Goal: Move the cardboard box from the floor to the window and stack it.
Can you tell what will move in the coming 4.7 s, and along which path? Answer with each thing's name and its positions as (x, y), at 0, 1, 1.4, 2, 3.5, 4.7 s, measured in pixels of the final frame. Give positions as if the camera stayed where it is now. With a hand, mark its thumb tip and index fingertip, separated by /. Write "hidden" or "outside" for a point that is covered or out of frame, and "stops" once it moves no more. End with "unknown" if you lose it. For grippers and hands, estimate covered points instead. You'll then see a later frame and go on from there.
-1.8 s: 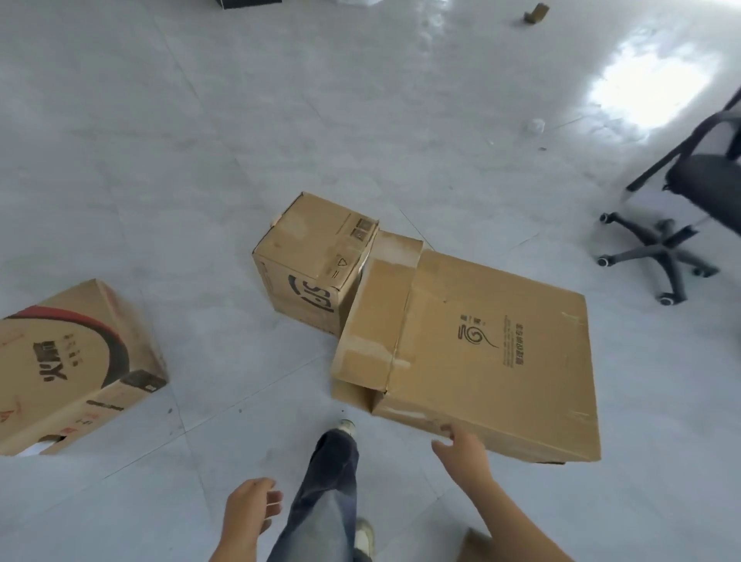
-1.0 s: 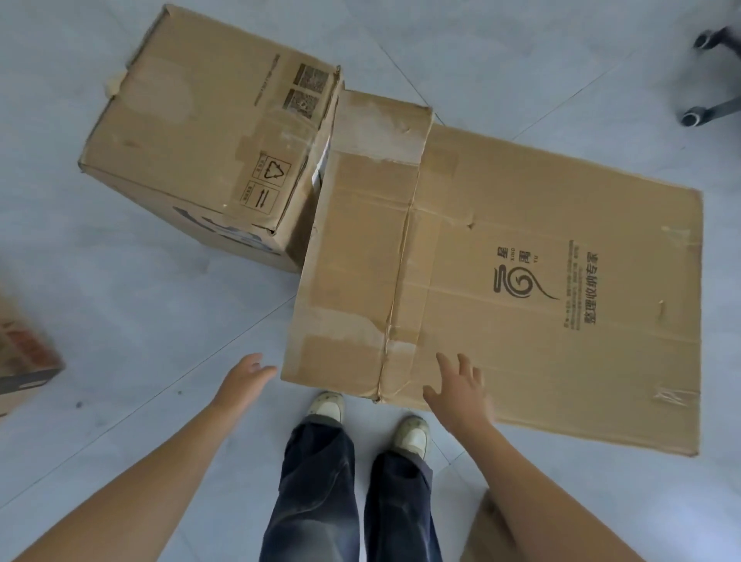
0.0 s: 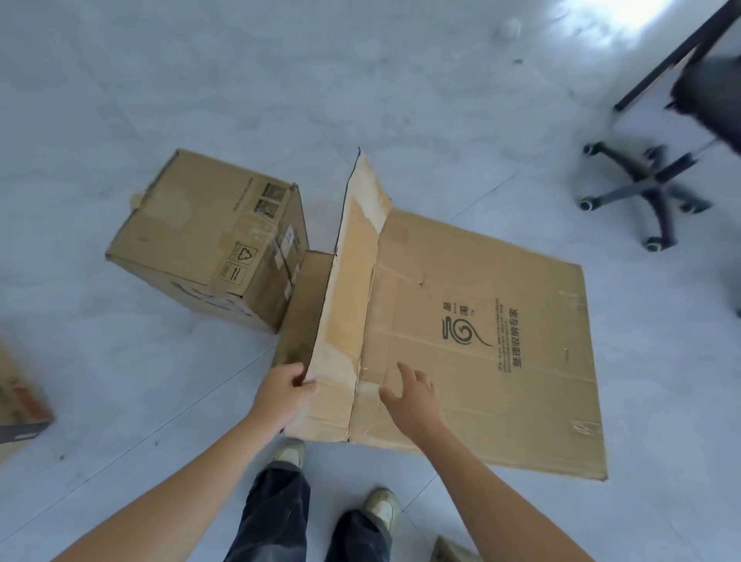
large plain cardboard box with swirl logo: (452, 342) (501, 389) (502, 410) (523, 423) hidden hidden
left hand: (320, 385)/(304, 391) (477, 461)/(457, 423) (460, 394)/(468, 378) (575, 261)/(564, 280) unknown
right hand: (382, 383)/(398, 355) (627, 468)/(614, 467) (671, 539)/(673, 508) outside unknown

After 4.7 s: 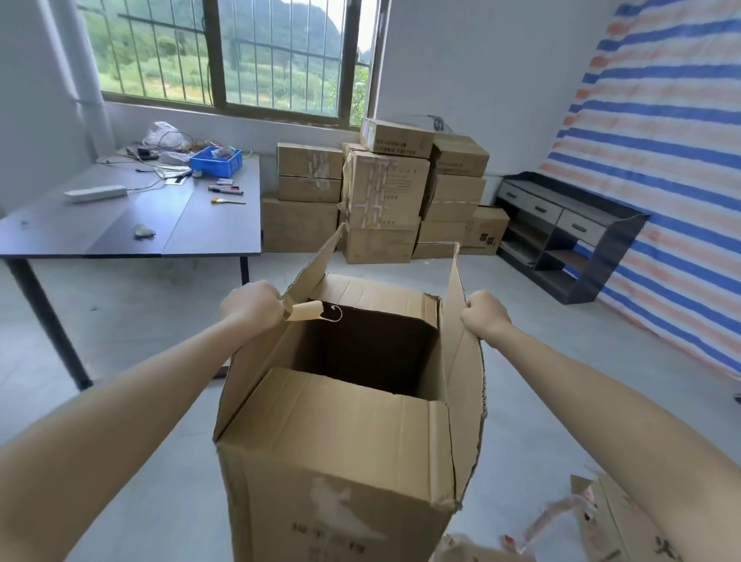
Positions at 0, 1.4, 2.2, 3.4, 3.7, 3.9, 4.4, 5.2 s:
large plain cardboard box with swirl logo: (353, 417) (370, 230) (340, 195) (317, 176) (314, 175) (311, 175) (306, 181) (300, 184)
left hand: (277, 305)/(279, 310) (350, 189)/(354, 188) (313, 165)/(317, 169) (298, 162)/(302, 165) (297, 166)/(300, 168) (294, 167)/(298, 169) (289, 181)/(291, 184) (283, 188)/(282, 187)
right hand: (474, 313)/(472, 317) (422, 213)/(419, 218) (354, 185)/(352, 186) (319, 176)/(323, 173) (316, 176)/(319, 175) (312, 174)/(314, 174) (306, 180)/(310, 183) (323, 194)/(325, 194)

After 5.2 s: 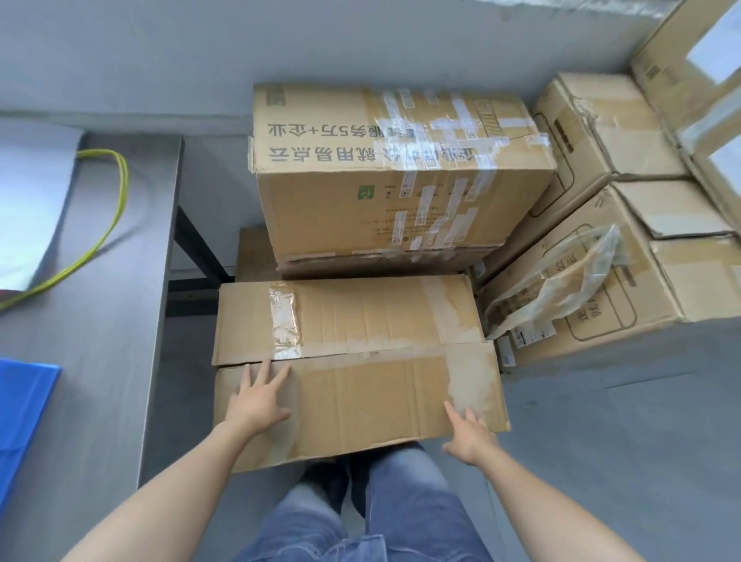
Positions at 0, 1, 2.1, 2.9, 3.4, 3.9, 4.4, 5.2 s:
large plain cardboard box with swirl logo: (357, 369) (339, 384) hidden hidden hidden hidden hidden hidden
left hand: (289, 406)/(287, 359) (336, 417)/(335, 414) outside outside outside outside outside outside
right hand: (446, 443)/(447, 396) (465, 471)/(477, 454) outside outside outside outside unknown

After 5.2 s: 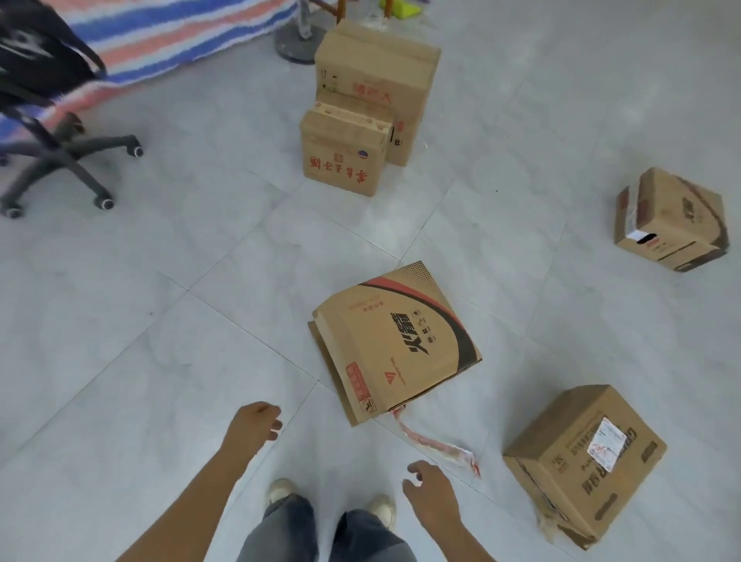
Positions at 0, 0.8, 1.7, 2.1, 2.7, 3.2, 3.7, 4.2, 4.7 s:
cardboard box with red-black stripe and loose tape: (396, 342) (397, 343) (409, 318) (394, 321) (397, 318) (509, 276) (499, 185) (333, 54) (114, 156)
left hand: (277, 412)/(281, 420) (315, 351)/(316, 357) (348, 359)/(349, 349) (331, 342)/(334, 336) (336, 322)/(338, 325) (466, 169)/(466, 176) outside outside unknown
right hand: (404, 475)/(405, 461) (377, 424)/(363, 404) (405, 359)/(402, 354) (382, 368)/(381, 360) (460, 357)/(455, 345) (678, 269)/(688, 243) outside outside outside

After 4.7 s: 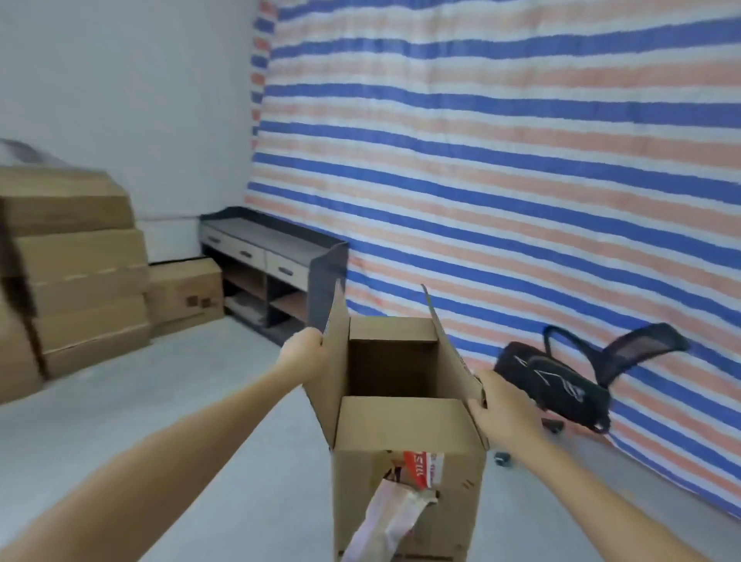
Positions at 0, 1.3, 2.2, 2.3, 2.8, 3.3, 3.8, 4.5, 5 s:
cardboard box with red-black stripe and loose tape: (403, 435) outside outside outside outside outside outside outside outside
left hand: (318, 346)/(315, 356) outside outside outside outside outside outside outside outside
right hand: (466, 389)/(471, 392) outside outside outside outside outside outside outside outside

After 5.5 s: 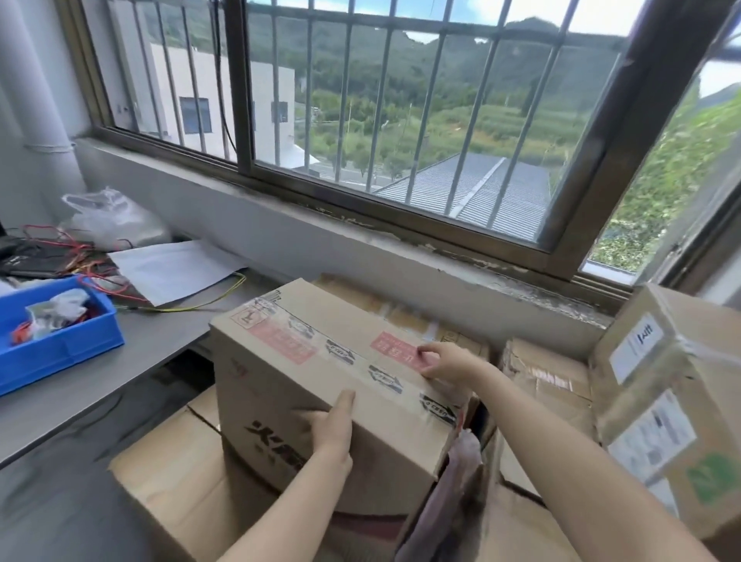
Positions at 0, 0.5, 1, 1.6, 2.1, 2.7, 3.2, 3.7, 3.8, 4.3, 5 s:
cardboard box with red-black stripe and loose tape: (342, 400) (316, 420) (290, 411) outside hidden hidden hidden hidden hidden hidden hidden
left hand: (349, 389)/(305, 409) (343, 405)/(297, 423) (324, 418)/(274, 428) outside unknown
right hand: (421, 371)/(414, 346) (417, 384)/(420, 370) (462, 542)/(474, 504) unknown

